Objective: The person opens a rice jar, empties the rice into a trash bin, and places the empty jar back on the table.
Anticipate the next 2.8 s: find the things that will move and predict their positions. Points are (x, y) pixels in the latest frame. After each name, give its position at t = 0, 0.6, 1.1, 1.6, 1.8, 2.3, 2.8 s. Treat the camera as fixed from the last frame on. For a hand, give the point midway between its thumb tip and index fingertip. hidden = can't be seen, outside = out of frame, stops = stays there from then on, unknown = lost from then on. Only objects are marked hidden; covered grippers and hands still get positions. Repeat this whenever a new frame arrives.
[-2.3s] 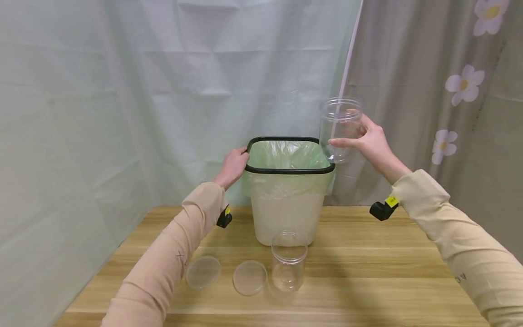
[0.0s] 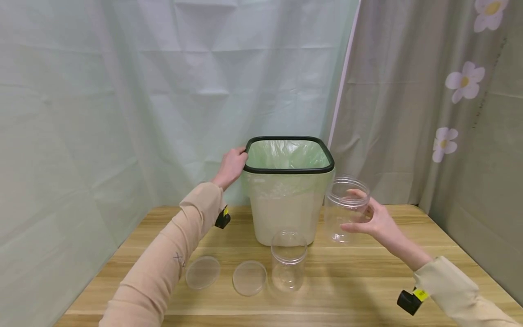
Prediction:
clear plastic jar: (345, 211) (336, 230) (334, 243) (332, 253) (332, 256) stops
right hand: (337, 208) (328, 229) (325, 242) (324, 251) (324, 253) stops

